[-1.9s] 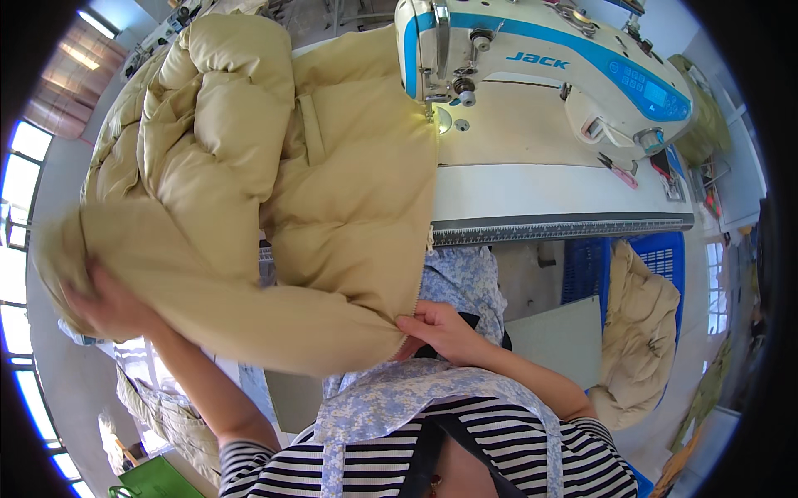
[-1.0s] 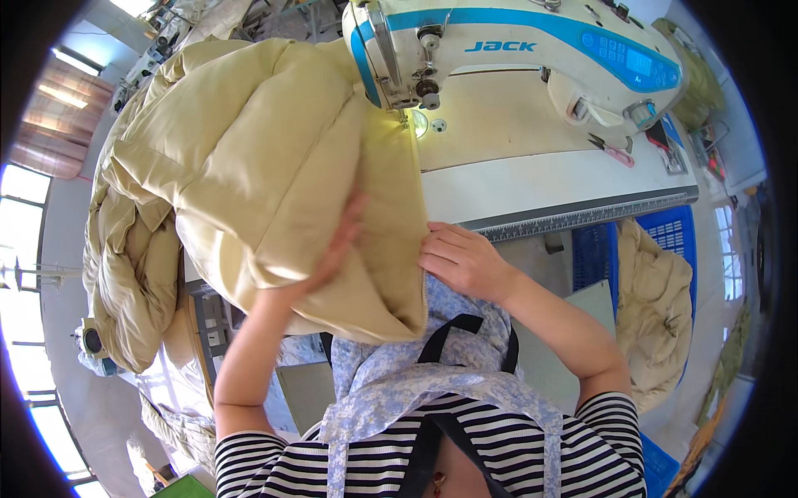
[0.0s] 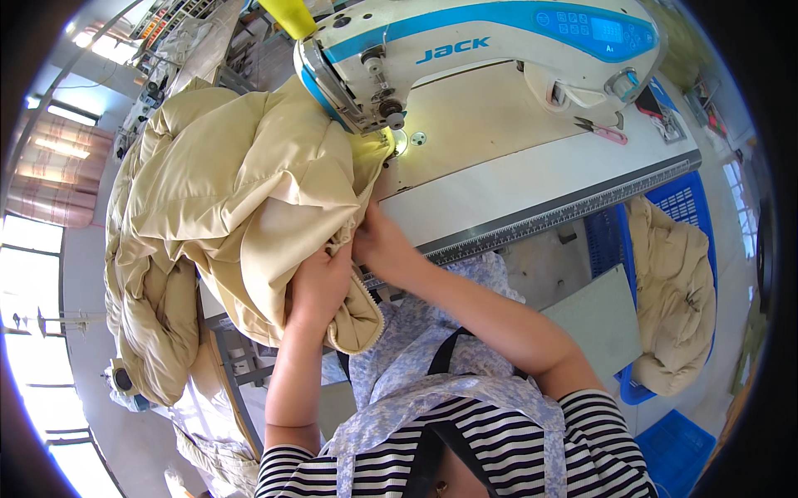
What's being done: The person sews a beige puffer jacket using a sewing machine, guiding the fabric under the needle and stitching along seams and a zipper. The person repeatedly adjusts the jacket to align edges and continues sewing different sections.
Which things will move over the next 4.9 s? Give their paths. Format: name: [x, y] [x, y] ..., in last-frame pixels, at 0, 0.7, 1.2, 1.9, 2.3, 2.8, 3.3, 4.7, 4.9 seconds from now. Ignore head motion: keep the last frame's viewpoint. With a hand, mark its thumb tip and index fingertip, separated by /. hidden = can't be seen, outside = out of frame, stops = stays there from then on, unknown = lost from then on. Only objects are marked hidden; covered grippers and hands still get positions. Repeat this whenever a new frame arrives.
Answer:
beige puffer jacket: [274, 199] [267, 191] [270, 196] [283, 208] [256, 210] [267, 216] [265, 205] [263, 197] [263, 198]
left hand: [345, 227]/[335, 209] [304, 188]/[288, 180] [364, 219]/[352, 198] [379, 257]/[372, 236] [198, 229]/[192, 220] [365, 203]/[384, 172] [368, 199]/[386, 161] [376, 177]/[384, 154] [371, 175]/[378, 155]
right hand: [345, 233]/[348, 183] [322, 230]/[318, 244] [404, 206]/[396, 197] [426, 242]/[412, 230] [433, 247]/[421, 239] [437, 252]/[421, 243] [441, 248]/[423, 239] [431, 197]/[405, 190] [432, 191]/[404, 186]

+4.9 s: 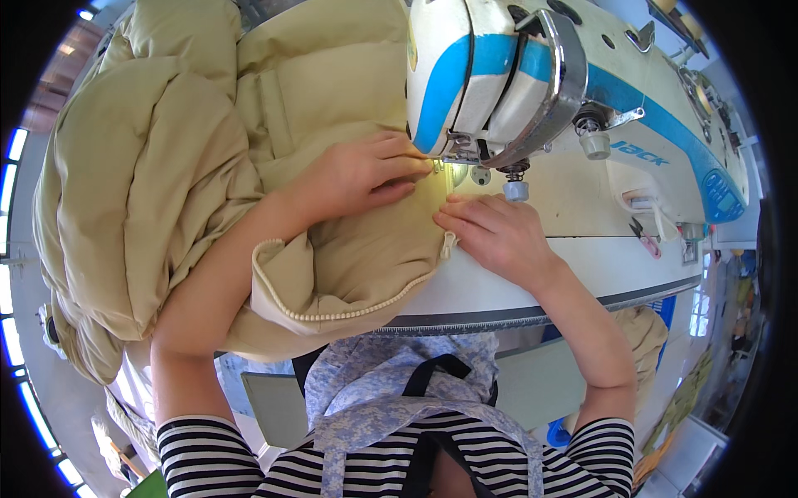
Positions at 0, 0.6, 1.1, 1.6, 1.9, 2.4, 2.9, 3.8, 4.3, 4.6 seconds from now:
beige puffer jacket: [249, 174] [250, 179] [237, 207] [253, 204] [259, 207] [250, 250] [258, 201] [260, 217] [262, 212] [269, 212]
left hand: [405, 188]/[423, 168] [228, 283]/[287, 242] [323, 415]/[348, 394] [390, 398]/[409, 384] [385, 401]/[409, 382] [392, 472]/[412, 467] [288, 351]/[290, 326] [380, 279]/[415, 253] [404, 246]/[398, 237] [413, 239]/[409, 231]
right hand: [468, 233]/[442, 219] [457, 229]/[455, 200] [454, 210]/[460, 203] [461, 170]/[468, 166] [466, 134]/[483, 122] [426, 397]/[412, 395] [408, 387]/[404, 383] [423, 342]/[426, 347] [405, 310]/[407, 291] [378, 277]/[376, 225]

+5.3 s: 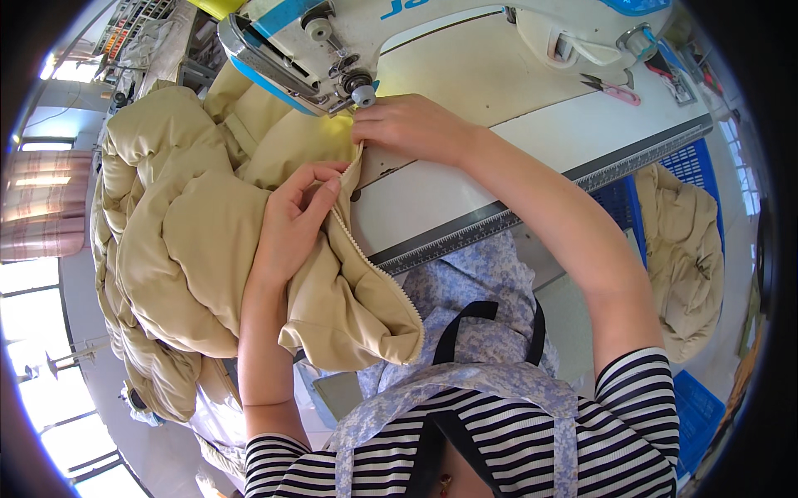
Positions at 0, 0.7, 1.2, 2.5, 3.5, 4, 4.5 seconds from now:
beige puffer jacket: [249, 212] [248, 218] [250, 214] [244, 202] [249, 223] [234, 211] [233, 205]
left hand: [334, 181]/[340, 184] [340, 202]/[356, 181] [350, 201]/[371, 164] [342, 246]/[362, 214] [371, 233]/[370, 190] [367, 207]/[355, 187] [313, 167]/[322, 164]
right hand: [372, 142]/[356, 136] [408, 234]/[402, 229] [427, 236]/[412, 229] [437, 281]/[406, 279] [423, 222]/[408, 213] [409, 199]/[404, 178] [338, 234]/[316, 208]

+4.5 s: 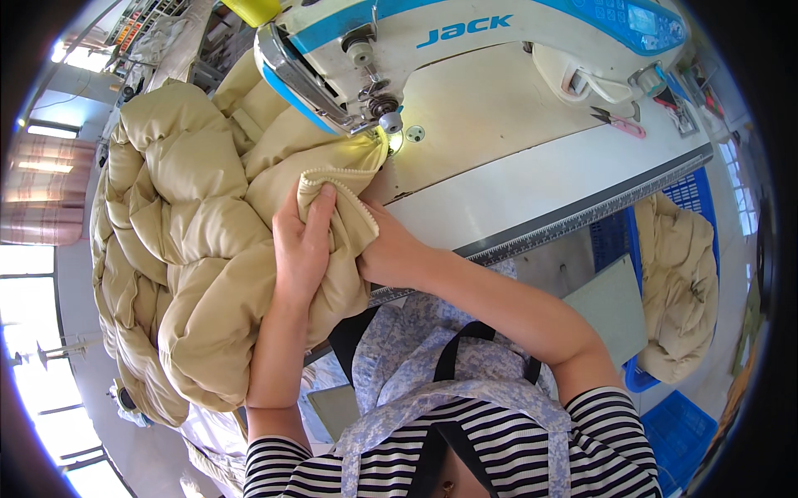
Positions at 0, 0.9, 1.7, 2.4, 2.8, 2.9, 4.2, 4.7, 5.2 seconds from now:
beige puffer jacket: [243, 218] [248, 214] [259, 222] [260, 216] [253, 210] [250, 205] [236, 217] [236, 214] [246, 208]
left hand: [329, 186]/[336, 183] [363, 214]/[359, 205] [392, 208]/[400, 175] [380, 206]/[400, 179] [378, 193]/[396, 166] [372, 184]/[386, 161] [318, 170]/[315, 170] [374, 200]/[357, 174] [377, 235]/[382, 206]
right hand: [346, 253]/[326, 226] [392, 202]/[387, 188] [440, 251]/[425, 241] [425, 220]/[413, 214] [421, 209]/[409, 200] [420, 206]/[399, 196] [323, 250]/[312, 229] [379, 187]/[379, 177] [424, 229]/[422, 221]

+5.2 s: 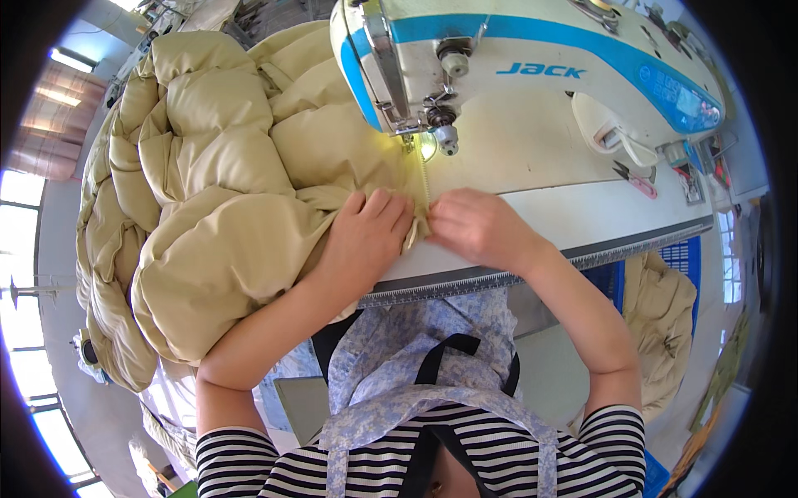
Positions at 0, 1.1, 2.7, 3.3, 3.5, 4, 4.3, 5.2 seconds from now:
beige puffer jacket: [262, 181] [267, 177] [269, 176] [259, 163] [264, 167] [262, 170] [261, 170] [270, 164]
left hand: [389, 236]/[400, 208] [403, 198]/[408, 168] [399, 255]/[409, 213] [393, 201]/[395, 187] [387, 217]/[397, 196] [400, 216]/[407, 192] [401, 196]/[405, 168] [402, 197]/[423, 167]
right hand: [437, 240]/[438, 232] [452, 267]/[444, 257] [438, 249]/[437, 236] [330, 268]/[322, 237] [408, 248]/[407, 225] [444, 244]/[435, 235] [443, 245]/[433, 234] [448, 245]/[442, 237]

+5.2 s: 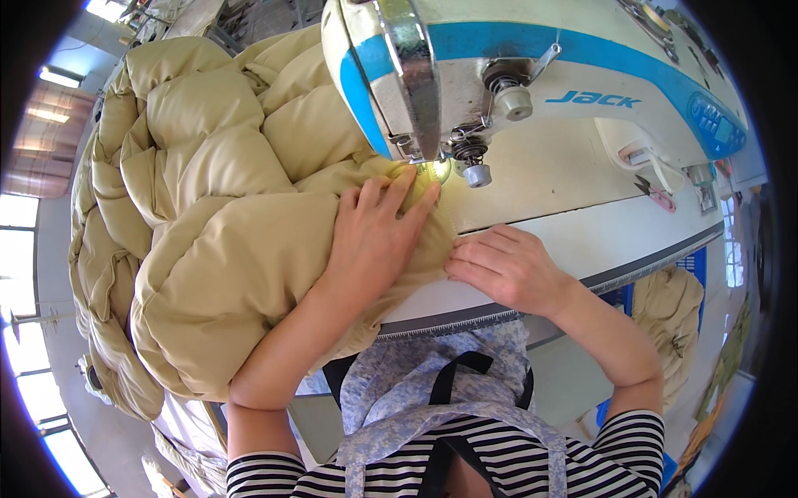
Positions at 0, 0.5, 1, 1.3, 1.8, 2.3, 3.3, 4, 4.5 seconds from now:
beige puffer jacket: [262, 193] [256, 192] [250, 199] [250, 196] [245, 198] [241, 190] [249, 185] [247, 186] [247, 180]
left hand: [412, 220]/[434, 188] [413, 220]/[433, 187] [413, 220]/[427, 191] [413, 218]/[430, 190] [404, 219]/[420, 195] [405, 202]/[416, 179] [405, 252]/[420, 209] [394, 229]/[416, 189] [397, 205]/[416, 169]
right hand: [464, 274]/[458, 267] [458, 269]/[451, 262] [459, 269]/[450, 260] [460, 267]/[450, 258] [459, 256]/[447, 248] [456, 229]/[441, 221] [462, 227]/[454, 221] [462, 204]/[445, 193] [459, 187]/[439, 171]

